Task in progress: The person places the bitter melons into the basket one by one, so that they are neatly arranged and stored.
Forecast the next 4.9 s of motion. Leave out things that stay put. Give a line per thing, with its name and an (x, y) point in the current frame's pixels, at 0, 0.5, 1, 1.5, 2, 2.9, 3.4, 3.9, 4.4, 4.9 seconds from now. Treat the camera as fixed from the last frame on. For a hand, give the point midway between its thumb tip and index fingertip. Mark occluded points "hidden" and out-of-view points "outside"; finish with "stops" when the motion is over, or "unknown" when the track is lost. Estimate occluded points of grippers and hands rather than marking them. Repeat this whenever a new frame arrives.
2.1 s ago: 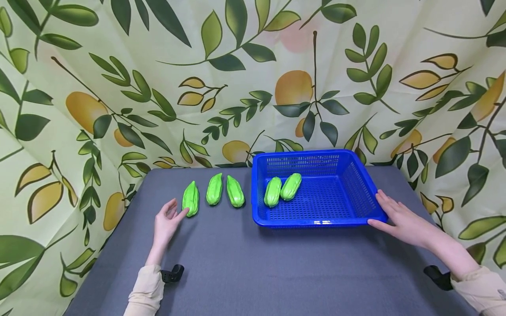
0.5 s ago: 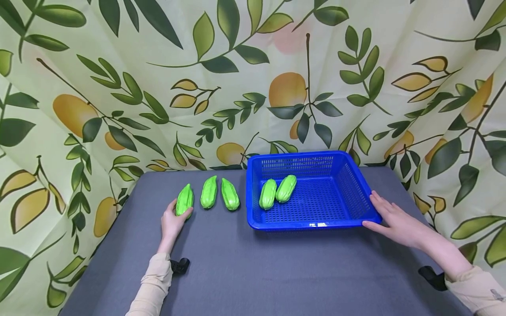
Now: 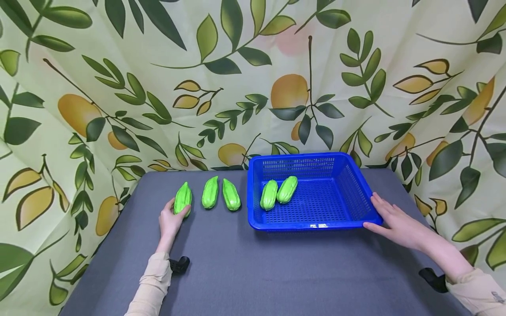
green bitter melon: (183, 199) (179, 183) (176, 167) (198, 160) (221, 158) (249, 149) (262, 147) (278, 141) (287, 144) (302, 143)
left hand: (181, 203) (175, 187) (176, 172) (197, 164) (221, 161) (251, 152) (265, 149) (281, 142) (290, 145) (306, 145)

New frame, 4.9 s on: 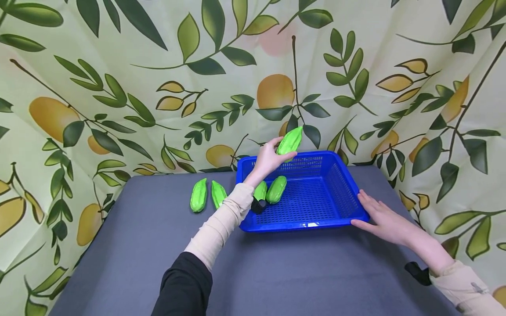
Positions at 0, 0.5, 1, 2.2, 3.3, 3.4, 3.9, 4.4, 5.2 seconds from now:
green bitter melon: (289, 143) (295, 153) (297, 163) (298, 179) (297, 184) (297, 184) (291, 191) stops
left hand: (293, 145) (300, 155) (302, 165) (302, 182) (300, 190) (299, 192) (301, 184) (303, 165) (266, 155)

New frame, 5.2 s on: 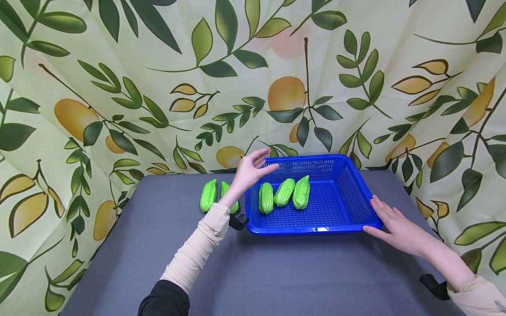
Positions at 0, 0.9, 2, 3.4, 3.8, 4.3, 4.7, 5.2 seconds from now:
left hand: (275, 157) (228, 159) (208, 174) (200, 194) (203, 199) stops

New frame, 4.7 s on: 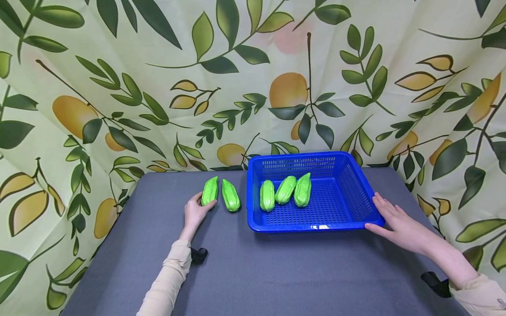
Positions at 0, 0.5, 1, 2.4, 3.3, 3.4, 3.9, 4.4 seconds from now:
green bitter melon: (210, 192) (207, 192) (201, 179) (208, 163) (235, 158) (238, 157) (248, 152) (255, 149)
left hand: (210, 197) (206, 197) (201, 185) (210, 168) (237, 164) (240, 162) (249, 158) (257, 154)

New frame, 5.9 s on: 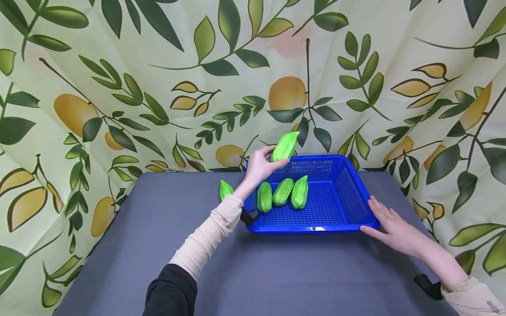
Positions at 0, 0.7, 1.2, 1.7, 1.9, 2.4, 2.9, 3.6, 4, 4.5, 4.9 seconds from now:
green bitter melon: (285, 148) (294, 153) (301, 152) (310, 155) (313, 157) (317, 166) (320, 177) (320, 183) (319, 187) (321, 190) (319, 195)
left hand: (286, 153) (297, 157) (304, 156) (314, 159) (317, 161) (320, 170) (322, 181) (323, 188) (322, 195) (322, 196) (322, 189)

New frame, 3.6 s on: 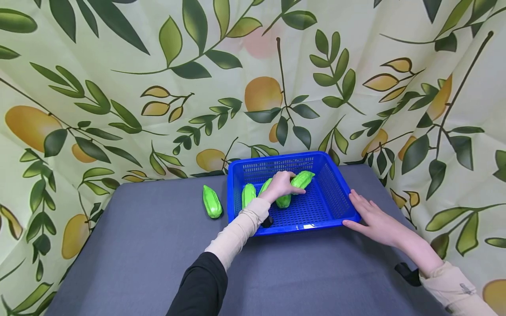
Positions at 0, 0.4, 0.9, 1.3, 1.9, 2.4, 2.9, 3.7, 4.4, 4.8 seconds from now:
green bitter melon: (301, 182) (301, 185) (303, 188) (301, 194) stops
left hand: (305, 186) (304, 193) (305, 194) (304, 187) (302, 170) (292, 160) (279, 159) (247, 161) (224, 167) (210, 173)

